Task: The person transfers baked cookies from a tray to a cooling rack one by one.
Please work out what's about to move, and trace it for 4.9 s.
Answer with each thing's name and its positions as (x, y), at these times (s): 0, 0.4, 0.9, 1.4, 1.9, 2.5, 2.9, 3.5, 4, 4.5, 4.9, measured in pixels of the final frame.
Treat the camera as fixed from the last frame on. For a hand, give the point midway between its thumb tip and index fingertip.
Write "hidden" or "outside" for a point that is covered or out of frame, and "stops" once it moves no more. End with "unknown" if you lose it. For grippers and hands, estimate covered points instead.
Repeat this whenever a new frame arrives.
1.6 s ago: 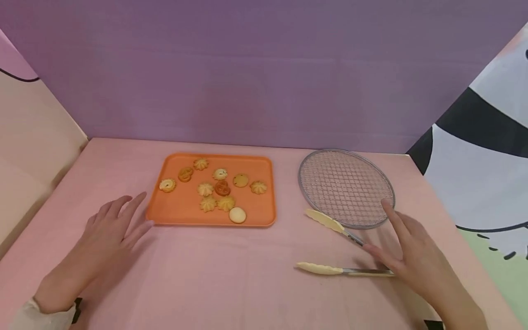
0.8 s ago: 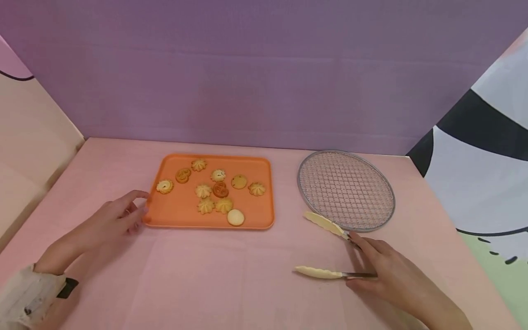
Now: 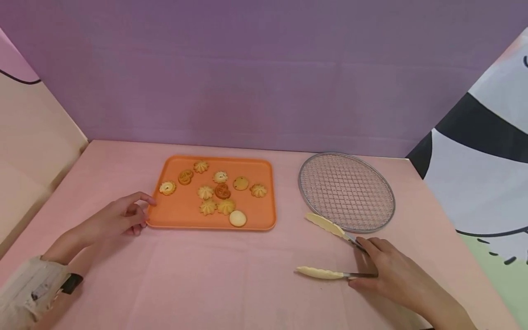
metal tongs with cream tips: (349, 275) (349, 275) (349, 275) (345, 273) (339, 260) (330, 245) (324, 240) (317, 229) (306, 215) (293, 206) (291, 202)
right hand: (358, 256) (358, 256) (359, 256) (355, 253) (355, 244) (343, 232) (338, 226) (332, 217) (320, 207) (308, 199) (307, 200)

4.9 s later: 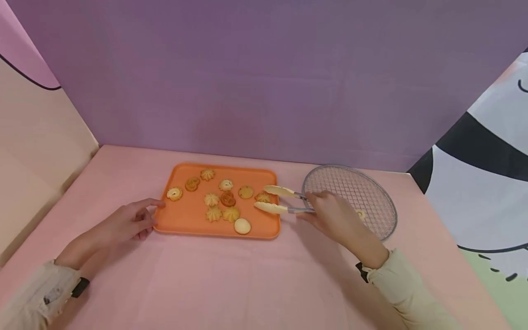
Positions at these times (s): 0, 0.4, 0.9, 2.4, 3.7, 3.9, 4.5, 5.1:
metal tongs with cream tips: (295, 211) (295, 210) (294, 211) (316, 218) (346, 198) (347, 194) stops
golden ridged swirl cookie: (262, 198) (262, 198) (262, 200) (277, 198) (314, 178) (316, 176) stops
right hand: (311, 209) (310, 210) (310, 212) (328, 212) (358, 198) stops

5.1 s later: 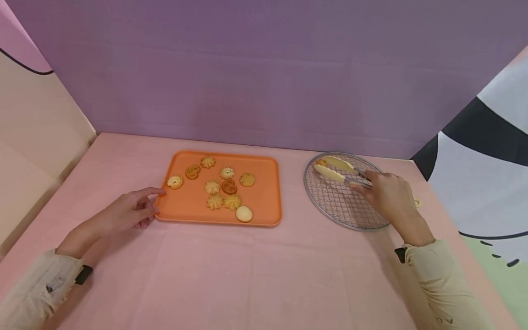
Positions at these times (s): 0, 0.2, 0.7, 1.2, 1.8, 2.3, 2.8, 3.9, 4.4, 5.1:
metal tongs with cream tips: (351, 182) (352, 183) (353, 183) (339, 190) (311, 196) (293, 196) (283, 200) (278, 195) stops
right hand: (364, 183) (365, 184) (366, 186) (352, 188) (326, 192) (308, 192) (300, 192) (294, 190) stops

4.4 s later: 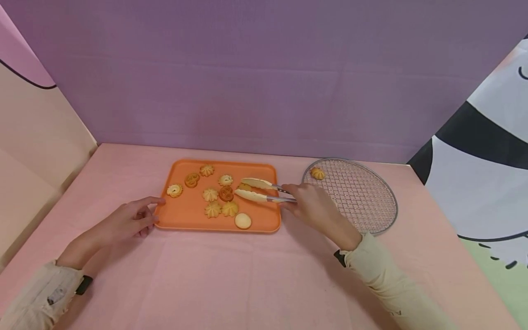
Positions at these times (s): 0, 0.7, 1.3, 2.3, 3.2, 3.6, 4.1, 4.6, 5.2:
metal tongs with cream tips: (276, 200) (277, 200) (287, 200) (316, 200) (342, 190) (351, 190) (363, 189) (366, 191) (360, 190)
flat golden scalloped cookie: (245, 187) (247, 187) (255, 186) (282, 181) (312, 170) (322, 170) (336, 169) stops
right hand: (290, 196) (292, 196) (302, 196) (330, 196) (356, 190) (366, 190) (376, 190) (379, 191) (374, 192)

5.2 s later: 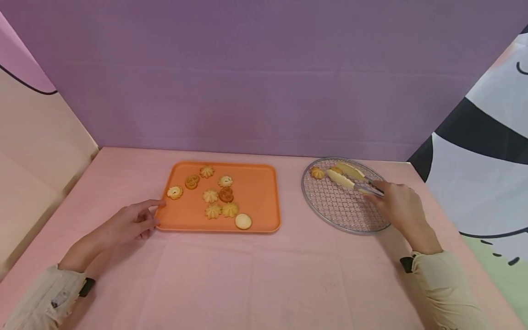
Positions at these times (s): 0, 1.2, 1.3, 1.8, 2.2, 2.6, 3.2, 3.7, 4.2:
metal tongs with cream tips: (361, 189) (330, 193) (324, 195) (303, 208) (290, 215) (279, 224) (285, 224) stops
right hand: (374, 190) (345, 190) (340, 191) (320, 196) (308, 205) (296, 212) (300, 211) (302, 213) (303, 219)

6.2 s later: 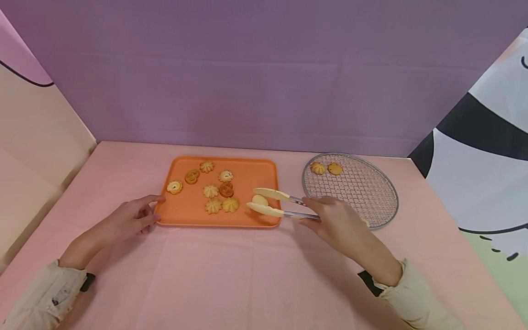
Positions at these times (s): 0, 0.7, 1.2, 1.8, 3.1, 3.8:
metal tongs with cream tips: (292, 215) (309, 210) (328, 198) (324, 205) (352, 183) (385, 188)
pale smooth round cookie: (260, 201) (275, 193) (287, 191) (286, 189) (314, 165) (352, 169)
right hand: (309, 209) (325, 206) (343, 197) (338, 202) (364, 187) (397, 192)

